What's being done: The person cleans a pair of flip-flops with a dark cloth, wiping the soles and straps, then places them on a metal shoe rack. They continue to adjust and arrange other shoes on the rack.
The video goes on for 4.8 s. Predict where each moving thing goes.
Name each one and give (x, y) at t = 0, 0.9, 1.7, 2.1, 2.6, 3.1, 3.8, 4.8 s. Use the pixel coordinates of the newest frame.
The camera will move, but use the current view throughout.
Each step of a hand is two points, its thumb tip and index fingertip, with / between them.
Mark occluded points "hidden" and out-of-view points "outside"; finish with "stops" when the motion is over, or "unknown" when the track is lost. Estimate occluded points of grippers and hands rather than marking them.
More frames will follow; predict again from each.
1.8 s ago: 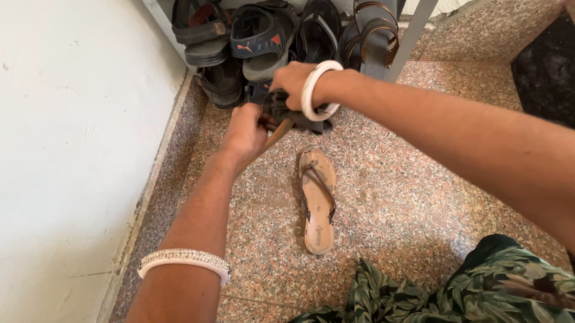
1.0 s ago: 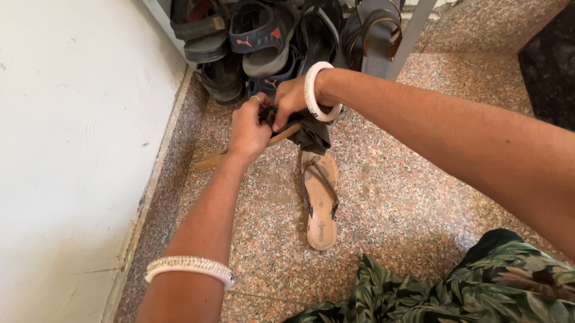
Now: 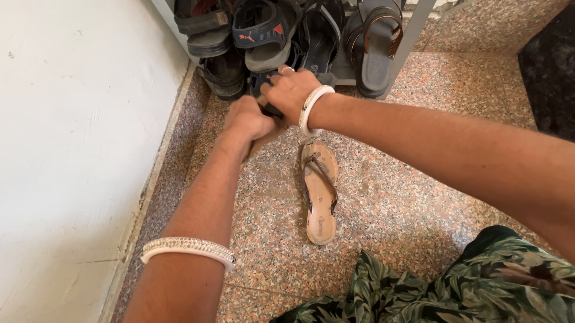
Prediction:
tan flip-flop with brown straps: (264, 137) (280, 138) (283, 130) (208, 84) (193, 107) (213, 111) outside outside
dark cloth: (270, 100) (306, 143) (387, 138) stops
left hand: (282, 129)/(260, 116) (260, 115)/(252, 109) (272, 100)/(275, 101) (204, 108)/(199, 99) (197, 135)/(194, 135) (204, 106)/(193, 105) outside outside
right hand: (281, 113)/(271, 91) (273, 132)/(273, 121) (281, 141)/(277, 113) (217, 113)/(214, 106) (206, 117)/(206, 111) (220, 103)/(230, 104) outside outside

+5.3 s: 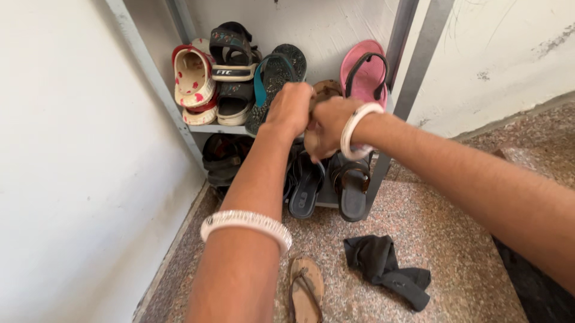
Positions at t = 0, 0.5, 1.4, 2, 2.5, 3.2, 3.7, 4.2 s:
tan flip-flop with brown straps: (306, 296) (306, 296) (306, 296) (300, 302) (270, 291) (179, 250) (181, 244) (202, 260)
left hand: (306, 110)/(310, 98) (301, 143)/(307, 125) (271, 223)/(276, 211) (292, 262)/(290, 255) (254, 268)/(253, 256) (208, 272)/(206, 253) (202, 252)/(204, 242) (202, 266)/(205, 268)
right hand: (319, 155)/(318, 132) (318, 141)/(327, 138) (303, 218)/(295, 213) (300, 271)/(299, 258) (259, 261)/(261, 255) (197, 259)/(184, 254) (193, 245)/(182, 245) (233, 257)/(221, 264)

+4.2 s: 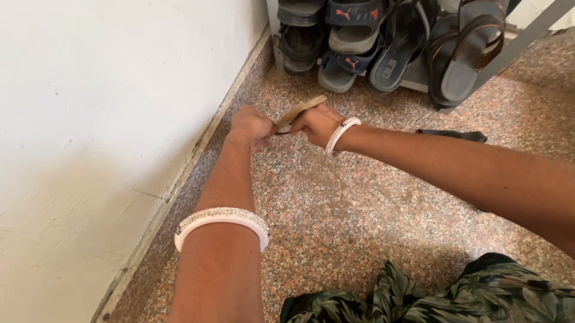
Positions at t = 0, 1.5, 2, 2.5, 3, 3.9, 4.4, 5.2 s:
tan flip-flop with brown straps: (296, 112) (360, 150) (424, 151) (424, 151) (424, 151) (361, 158) (366, 161) (363, 157)
dark cloth: (454, 136) (454, 136) (454, 136) (482, 160) (424, 135) (339, 142) (360, 124) (361, 133)
left hand: (267, 128)/(269, 132) (292, 145)/(288, 144) (393, 143)/(384, 136) (458, 162)/(441, 142) (400, 118)/(401, 112) (329, 138)/(334, 127) (328, 134)/(330, 109) (323, 137)/(324, 120)
right hand: (304, 128)/(288, 132) (332, 127)/(329, 136) (437, 150)/(421, 139) (465, 132)/(471, 133) (409, 118)/(423, 77) (344, 147)/(335, 126) (363, 142)/(358, 122) (362, 142)/(342, 125)

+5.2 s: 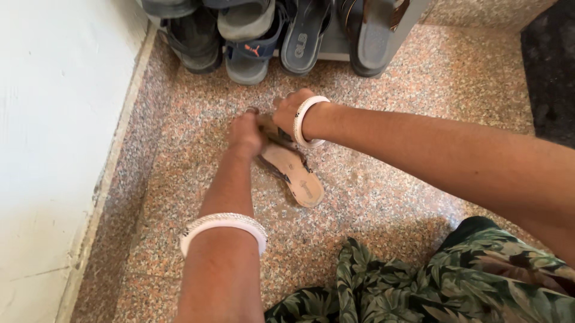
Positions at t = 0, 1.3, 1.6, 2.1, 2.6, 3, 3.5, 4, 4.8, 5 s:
tan flip-flop with brown straps: (287, 161) (287, 164) (292, 149) (302, 145) (296, 153) (247, 125) (241, 155) (234, 140) (237, 138) (239, 145)
dark cloth: (281, 132) (277, 128) (297, 126) (316, 115) (298, 117) (299, 220) (280, 119) (257, 142) (202, 173) (218, 170)
left hand: (259, 135)/(256, 116) (274, 170)/(275, 166) (282, 147)/(284, 136) (269, 143)/(264, 134) (269, 144)/(265, 135) (236, 133)/(239, 125) (229, 149)/(234, 135) (214, 147)/(224, 136) (212, 134)/(210, 132) (205, 143)/(209, 144)
right hand: (296, 133)/(271, 119) (287, 144)/(289, 112) (306, 137)/(300, 109) (322, 128)/(309, 97) (300, 130)/(301, 95) (301, 216)/(284, 215) (294, 133)/(283, 108) (283, 151)/(254, 142) (218, 183)/(190, 166) (247, 180)/(219, 172)

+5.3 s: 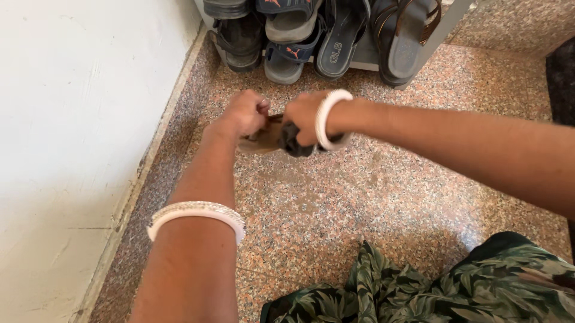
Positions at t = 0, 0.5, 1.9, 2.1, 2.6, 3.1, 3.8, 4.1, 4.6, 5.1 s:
tan flip-flop with brown straps: (271, 133) (275, 136) (269, 142) (260, 145) (262, 139) (275, 131) (306, 136) (341, 145) (357, 128) (324, 107)
dark cloth: (301, 140) (326, 117) (263, 114) (272, 132) (248, 75) (317, 133) (335, 140) (393, 139) (390, 134) (365, 101)
left hand: (260, 121)/(263, 123) (251, 114)/(262, 109) (245, 104)/(248, 110) (234, 102)/(245, 110) (250, 91)/(260, 100) (253, 90)/(265, 101) (293, 95)/(297, 102) (337, 102)/(339, 108) (360, 76)/(362, 81) (339, 63)/(322, 79)
right hand: (304, 138)/(292, 132) (331, 112)/(317, 103) (258, 132)/(263, 104) (264, 140)/(261, 123) (263, 98)/(244, 73) (305, 129)/(294, 119) (326, 132)/(319, 119) (378, 129)/(389, 119) (393, 127)/(376, 105) (379, 117)/(369, 96)

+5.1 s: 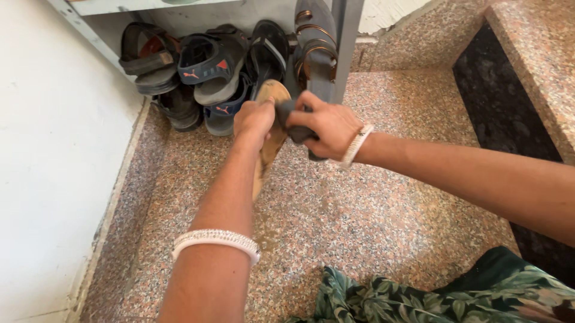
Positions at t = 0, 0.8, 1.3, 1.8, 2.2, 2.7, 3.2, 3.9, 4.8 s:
tan flip-flop with brown straps: (270, 139) (288, 129) (308, 144) (294, 176) stops
dark cloth: (298, 127) (342, 158) (367, 147) stops
left hand: (270, 100)/(263, 115) (266, 80)/(281, 112) (283, 80)/(307, 118) (272, 151)/(274, 154) (278, 154)/(278, 148) (281, 151)/(276, 151) (282, 171)/(285, 170) (280, 174)/(285, 170) (287, 190)/(286, 182)
right hand: (306, 141)/(291, 126) (337, 156)/(329, 146) (304, 142)/(306, 133) (306, 149)/(298, 145) (289, 153)/(293, 152) (292, 149)/(294, 146) (296, 171)/(299, 172) (309, 176)/(300, 173) (307, 183)/(304, 174)

